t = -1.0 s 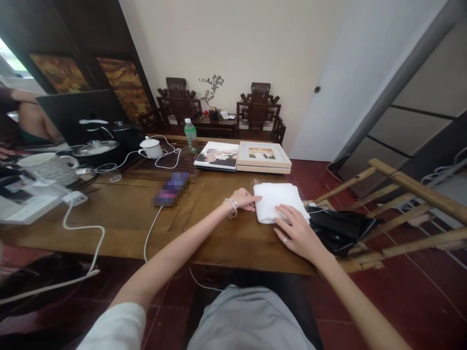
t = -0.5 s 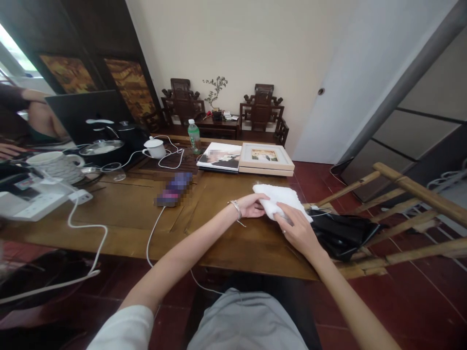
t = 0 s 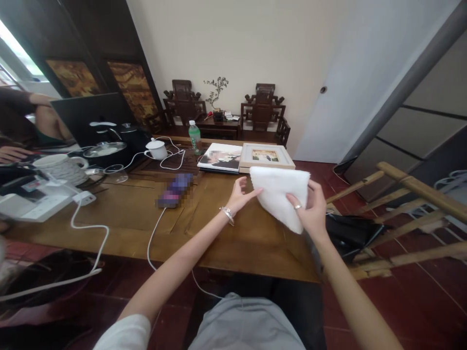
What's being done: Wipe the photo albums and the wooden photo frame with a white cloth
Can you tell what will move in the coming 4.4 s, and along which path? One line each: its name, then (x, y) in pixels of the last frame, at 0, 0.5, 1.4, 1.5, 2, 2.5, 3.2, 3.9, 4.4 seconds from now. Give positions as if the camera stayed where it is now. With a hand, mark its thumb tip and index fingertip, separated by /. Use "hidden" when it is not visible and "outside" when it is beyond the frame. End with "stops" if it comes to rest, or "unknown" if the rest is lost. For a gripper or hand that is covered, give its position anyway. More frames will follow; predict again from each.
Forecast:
folded white cloth: (281, 194) (273, 204) (264, 201) (263, 201) (262, 203) (262, 203) (289, 184) (286, 203) (279, 205)
white wedding portrait album: (221, 157) (221, 157) (221, 157) (221, 157) (221, 156) (220, 155) (224, 158) (250, 206) (248, 207)
left hand: (261, 188)/(248, 178) (262, 190)/(261, 182) (223, 171)/(220, 169) (221, 170)/(220, 167) (221, 161)/(216, 163) (219, 161)/(207, 160) (205, 165)/(200, 168) (221, 195)/(219, 197) (223, 196)/(221, 199)
right hand: (287, 195)/(300, 181) (280, 200)/(283, 194) (258, 214)/(255, 217) (257, 218)/(254, 221) (260, 220)/(253, 222) (260, 218)/(254, 222) (286, 205)/(280, 205) (290, 218)/(277, 220) (280, 219)/(265, 218)

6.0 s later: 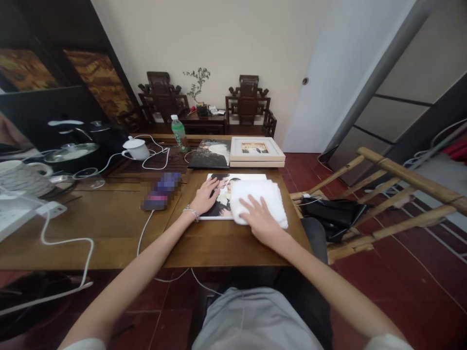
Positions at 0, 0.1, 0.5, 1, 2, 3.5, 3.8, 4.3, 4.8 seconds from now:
folded white cloth: (258, 202) (255, 214) (253, 179) (248, 212) (243, 189) (250, 201) (246, 178) (249, 199) (252, 185)
right hand: (255, 219)/(240, 218) (253, 230)/(236, 229) (250, 188)/(240, 187) (247, 231)/(226, 228) (245, 206)/(231, 205) (250, 218)/(232, 215) (242, 187)/(233, 188) (250, 216)/(233, 214) (250, 200)/(238, 196)

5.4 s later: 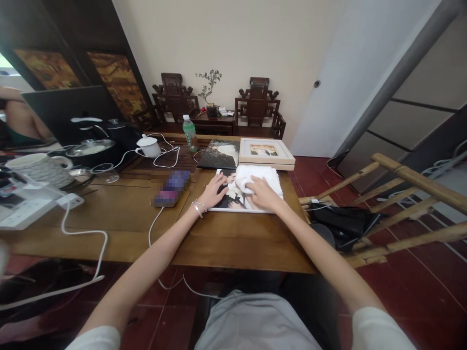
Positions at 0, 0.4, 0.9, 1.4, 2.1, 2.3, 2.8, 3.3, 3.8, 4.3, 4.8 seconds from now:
folded white cloth: (258, 183) (259, 207) (266, 176) (272, 210) (266, 181) (267, 203) (250, 180) (254, 208) (268, 183) (271, 199) (264, 193)
right hand: (253, 195)/(243, 190) (259, 224)/(242, 222) (267, 186)/(254, 182) (276, 230)/(258, 228) (266, 195)/(253, 192) (269, 223)/(252, 221) (246, 187)/(236, 186) (256, 227)/(237, 225) (265, 197)/(254, 192) (271, 217)/(257, 214) (263, 211)/(248, 207)

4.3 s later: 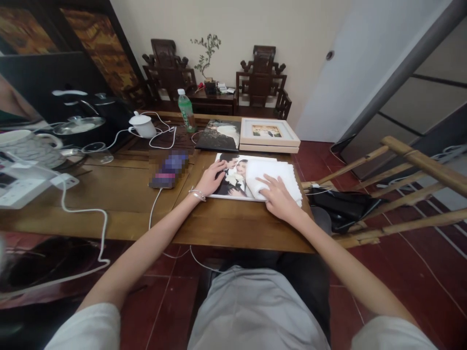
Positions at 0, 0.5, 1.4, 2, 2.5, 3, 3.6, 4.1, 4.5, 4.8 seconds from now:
folded white cloth: (272, 182) (265, 176) (254, 187) (243, 170) (259, 181) (259, 164) (240, 156) (268, 160) (276, 192) (271, 169)
left hand: (224, 173)/(229, 166) (227, 176)/(230, 164) (225, 174)/(230, 163) (217, 161)/(222, 154) (228, 171)/(231, 163) (228, 175)/(232, 165) stops
right hand: (272, 200)/(257, 197) (263, 194)/(249, 190) (255, 206)/(238, 205) (238, 185)/(226, 183) (262, 197)/(249, 197) (257, 175)/(248, 175) (235, 163)/(226, 161) (267, 171)/(255, 168) (277, 210)/(261, 208) (269, 183)/(257, 180)

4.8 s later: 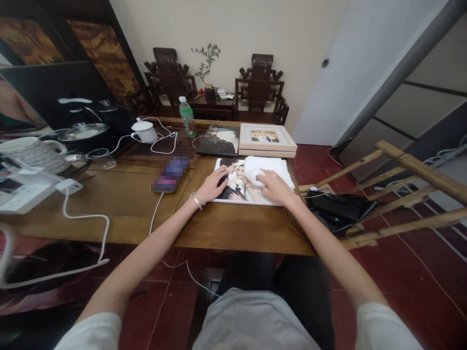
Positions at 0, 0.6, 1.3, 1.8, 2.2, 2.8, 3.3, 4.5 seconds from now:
folded white cloth: (269, 173) (270, 180) (269, 174) (262, 194) (266, 167) (272, 196) (269, 171) (275, 194)
right hand: (267, 186)/(255, 184) (267, 195)/(255, 192) (266, 187)/(255, 181) (260, 212)/(244, 207) (265, 178)/(255, 177) (273, 215)/(256, 211) (270, 184)/(258, 180) (276, 214)/(260, 209)

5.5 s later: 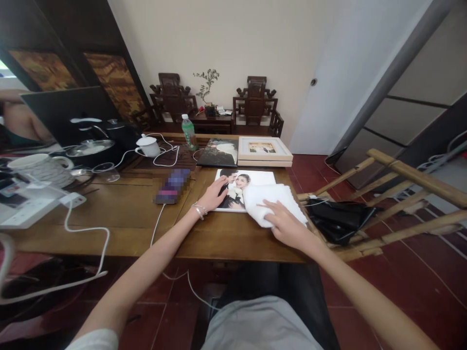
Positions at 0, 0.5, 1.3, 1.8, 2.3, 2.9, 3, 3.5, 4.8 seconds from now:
folded white cloth: (274, 205) (266, 173) (258, 178) (259, 206) (253, 179) (254, 182) (254, 177) (259, 200) (240, 172)
right hand: (277, 225)/(261, 223) (272, 184)/(260, 182) (251, 187)/(245, 185) (260, 226)/(243, 224) (250, 191)/(238, 187) (253, 195)/(241, 192) (250, 189)/(238, 185) (261, 220)/(245, 218) (236, 178)/(227, 176)

